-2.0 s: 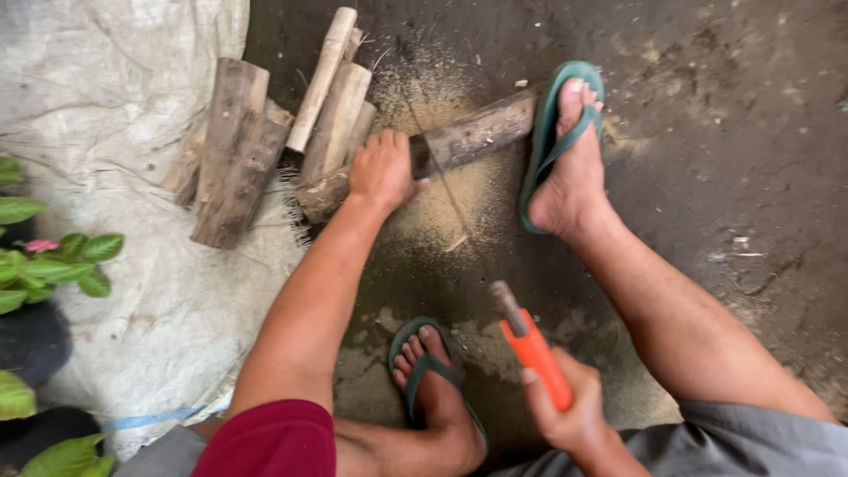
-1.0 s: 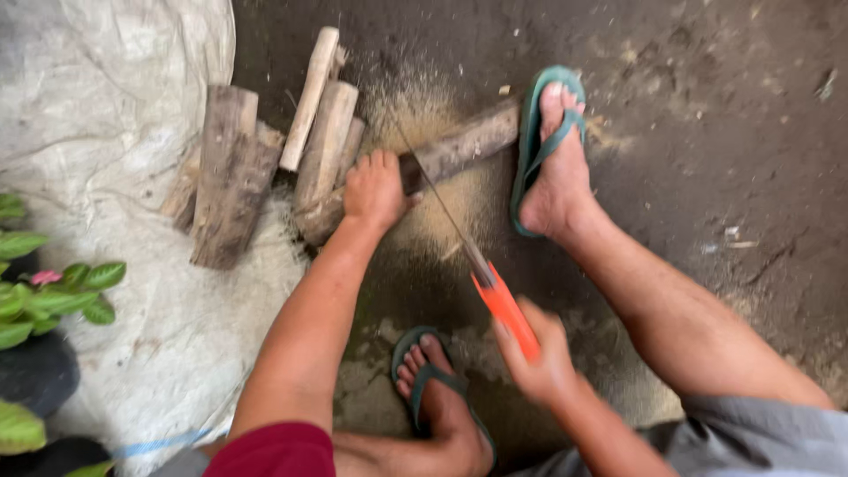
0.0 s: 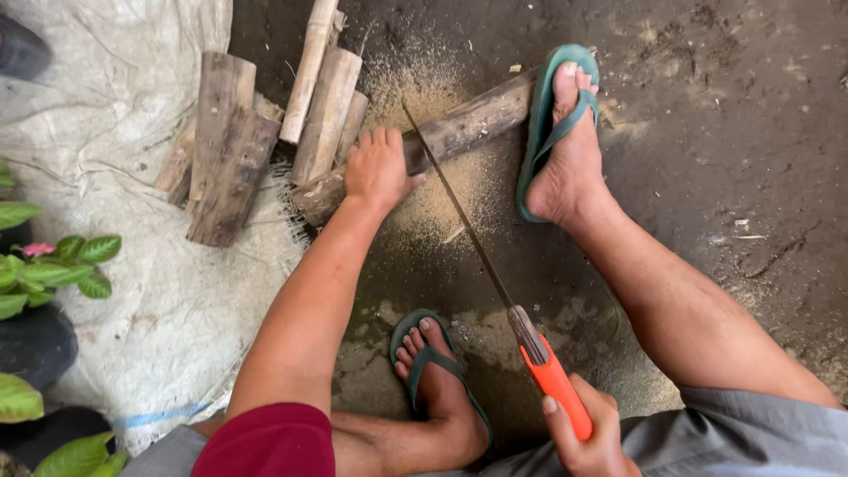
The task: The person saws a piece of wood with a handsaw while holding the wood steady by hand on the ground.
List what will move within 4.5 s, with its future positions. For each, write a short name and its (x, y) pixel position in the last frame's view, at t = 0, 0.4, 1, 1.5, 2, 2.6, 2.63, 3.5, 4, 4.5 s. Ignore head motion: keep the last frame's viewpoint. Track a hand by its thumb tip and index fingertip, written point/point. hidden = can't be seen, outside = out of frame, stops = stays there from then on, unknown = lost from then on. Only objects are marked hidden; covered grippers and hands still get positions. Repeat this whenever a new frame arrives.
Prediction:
handsaw with orange handle: (510, 305) (512, 302) (502, 288) (492, 253) (494, 285) (507, 283) (509, 268) (494, 286) (515, 296) (479, 223)
wooden log with jagged end: (421, 148) (416, 142) (429, 145) (415, 139) (419, 146) (416, 152) (418, 141) (422, 138) (409, 130) (422, 142)
left hand: (419, 186)/(387, 139) (418, 179)/(386, 134) (419, 189)/(390, 137) (417, 186)/(388, 148) (414, 192)/(383, 150) (410, 192)/(380, 154) (410, 192)/(381, 155) (417, 176)/(379, 119) (407, 175)/(368, 128) (412, 181)/(384, 140)
right hand: (543, 378)/(537, 366) (548, 377)/(543, 363) (542, 382)/(551, 390) (538, 336)/(534, 345) (546, 380)/(543, 386) (543, 349)/(532, 334) (542, 347)/(531, 334) (539, 379)/(536, 379) (570, 401)/(561, 401) (515, 294)/(513, 301)

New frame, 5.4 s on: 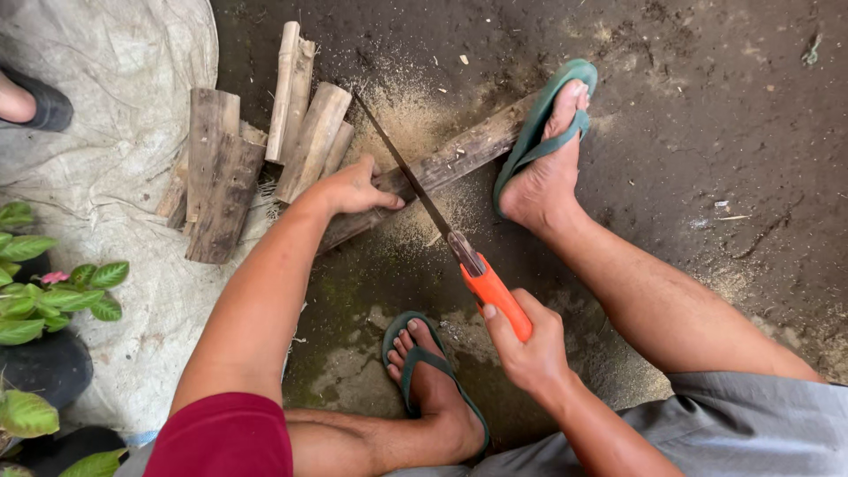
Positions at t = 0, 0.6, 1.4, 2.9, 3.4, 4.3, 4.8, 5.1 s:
handsaw with orange handle: (454, 240) (454, 236) (706, 174) (719, 187) (652, 176) (475, 234) (465, 246) (465, 248)
wooden log with jagged end: (424, 175) (423, 162) (458, 114) (397, 196) (399, 207) (411, 204) stops
short knotty wood piece: hidden hidden (288, 157) (250, 192) stops
left hand: (403, 209)/(378, 174) (374, 210)/(376, 180) (317, 165)/(281, 100) (368, 221)/(362, 168) (435, 206)/(367, 169) (443, 206)/(382, 169) stops
right hand: (492, 312)/(497, 320) (493, 317)/(495, 322) (753, 297)/(700, 287) (760, 275)/(722, 265) (704, 280)/(673, 275) (496, 320)/(498, 324) (477, 328)/(482, 331) (482, 326)/(485, 331)

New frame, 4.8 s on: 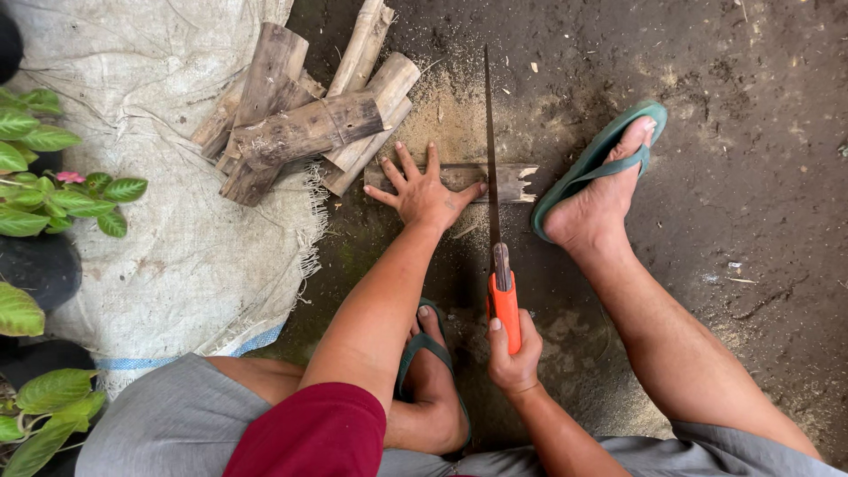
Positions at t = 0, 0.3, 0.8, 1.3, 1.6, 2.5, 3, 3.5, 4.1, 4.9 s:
handsaw with orange handle: (498, 238) (498, 241) (498, 236) (555, 216) (577, 211) (529, 239) (518, 235) (489, 245) (488, 248) (483, 237)
wooden log with jagged end: (453, 183) (451, 184) (447, 188) (447, 187) (460, 121) (489, 173) (505, 169) (504, 184) (492, 194) (477, 189)
left hand: (486, 189)/(429, 143) (483, 192)/(431, 142) (467, 206)/(457, 156) (466, 156)/(457, 133) (440, 94)/(440, 94) (449, 207)/(445, 158) (475, 166)/(436, 126) (445, 176)/(437, 171) (455, 229)/(445, 175) (440, 221)/(433, 200)
right hand: (495, 321)/(497, 324) (501, 319)/(500, 325) (507, 314)/(505, 319) (563, 311)/(554, 305) (588, 320)/(575, 309) (544, 330)/(538, 328) (527, 316)/(524, 323) (498, 325)/(503, 329) (496, 324)/(498, 327) (497, 316)/(500, 323)

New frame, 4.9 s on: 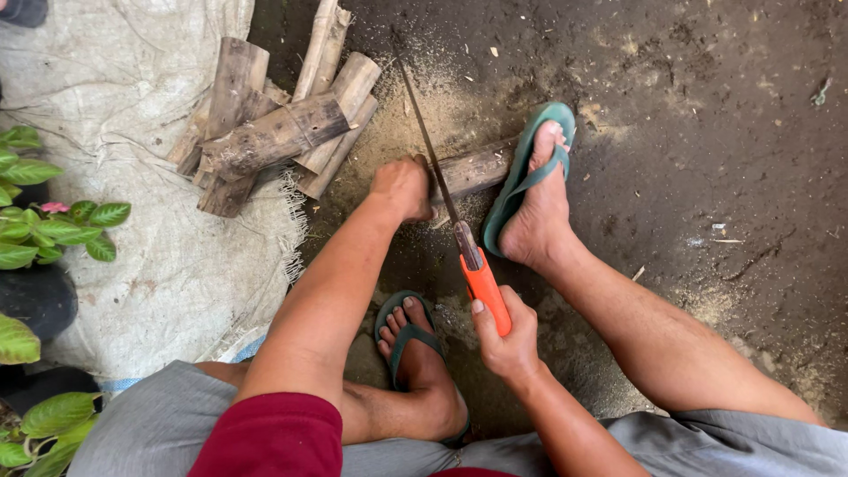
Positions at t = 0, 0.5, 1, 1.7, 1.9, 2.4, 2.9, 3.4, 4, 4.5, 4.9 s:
handsaw with orange handle: (458, 225) (467, 226) (485, 268) (463, 233) (469, 255) (475, 248) (480, 271) (465, 241) (481, 267) (484, 314) (482, 307)
wooden log with jagged end: (453, 178) (457, 174) (454, 171) (454, 180) (448, 179) (451, 178) (448, 179) (447, 187) (446, 179) (441, 194) (438, 190)
left hand: (420, 213)/(413, 193) (420, 206)/(411, 172) (421, 206)/(414, 170) (419, 213)/(410, 182) (417, 212)/(406, 172) (416, 215)/(411, 185) (413, 214)/(405, 188) (412, 215)/(400, 189) (412, 214)/(403, 177) (413, 214)/(403, 187) (410, 214)/(402, 194)
right hand: (477, 301)/(482, 308) (486, 299)/(486, 310) (513, 335)/(505, 337) (481, 309)/(486, 319) (496, 332)/(492, 338) (501, 327)/(498, 333) (501, 338)/(496, 333) (496, 320)/(495, 330) (510, 339)/(506, 346) (508, 369)/(501, 360) (510, 373)/(501, 358)

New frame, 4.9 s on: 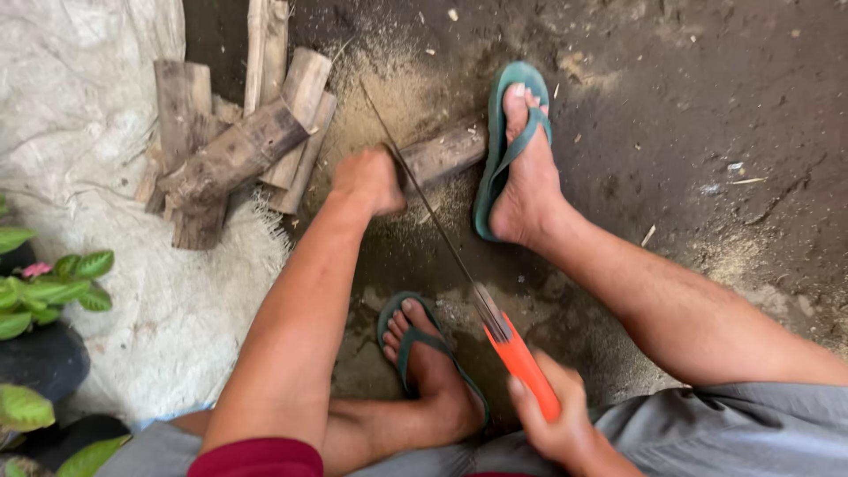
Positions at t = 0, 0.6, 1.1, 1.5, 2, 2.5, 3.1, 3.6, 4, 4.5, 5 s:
handsaw with orange handle: (477, 289) (438, 212) (441, 229) (447, 225) (470, 251) (479, 282) (446, 206) (444, 199) (441, 195) (455, 195) (453, 208)
wooden log with jagged end: (421, 163) (422, 159) (417, 167) (425, 159) (428, 155) (419, 154) (427, 156) (423, 160) (424, 156) (431, 148) (427, 162)
left hand: (396, 195)/(385, 174) (395, 197)/(383, 168) (396, 196)/(378, 170) (395, 195)/(378, 169) (398, 198)/(376, 156) (398, 198)/(376, 164) (401, 196)/(377, 160) (363, 142)/(365, 156) (366, 142)/(357, 162) (368, 143)/(364, 163) (370, 144)/(367, 163)
right hand: (512, 356)/(503, 340) (477, 297)/(484, 309) (484, 318)/(484, 320) (481, 307)/(486, 314) (503, 325)/(498, 320) (521, 357)/(509, 341) (482, 279)/(483, 291) (489, 273)/(494, 285) (481, 270)/(486, 283) (496, 271)/(498, 286) (501, 289)/(500, 298)

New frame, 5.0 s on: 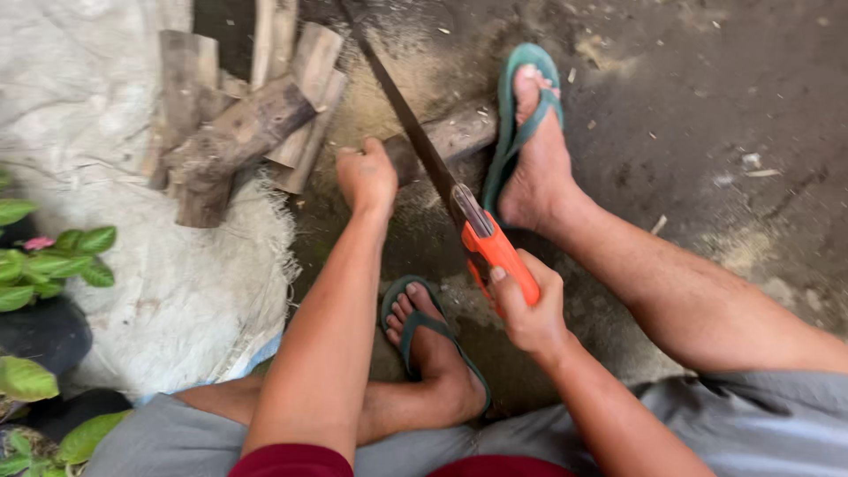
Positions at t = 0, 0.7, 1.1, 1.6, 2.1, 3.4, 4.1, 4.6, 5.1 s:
handsaw with orange handle: (454, 193) (481, 242) (494, 276) (487, 249) (470, 229) (499, 260) (483, 184) (463, 203) (496, 256)
wooden log with jagged end: (429, 146) (429, 126) (422, 140) (436, 126) (430, 141) (436, 121) (450, 108) (423, 124) (431, 121)
left hand: (371, 125)/(368, 145) (362, 123)/(358, 141) (362, 128)/(359, 146) (366, 125)/(361, 139) (371, 125)/(366, 142) (367, 126)/(363, 144) (382, 90)/(379, 114) (368, 107)/(366, 130) (369, 104)/(366, 123)
right hand: (501, 277)/(500, 286) (521, 319)/(509, 312) (527, 345)/(516, 333) (522, 321)/(515, 323) (518, 316)/(514, 325) (534, 340)/(527, 336) (519, 261)/(519, 277) (513, 281)/(509, 290) (539, 324)/(528, 322)

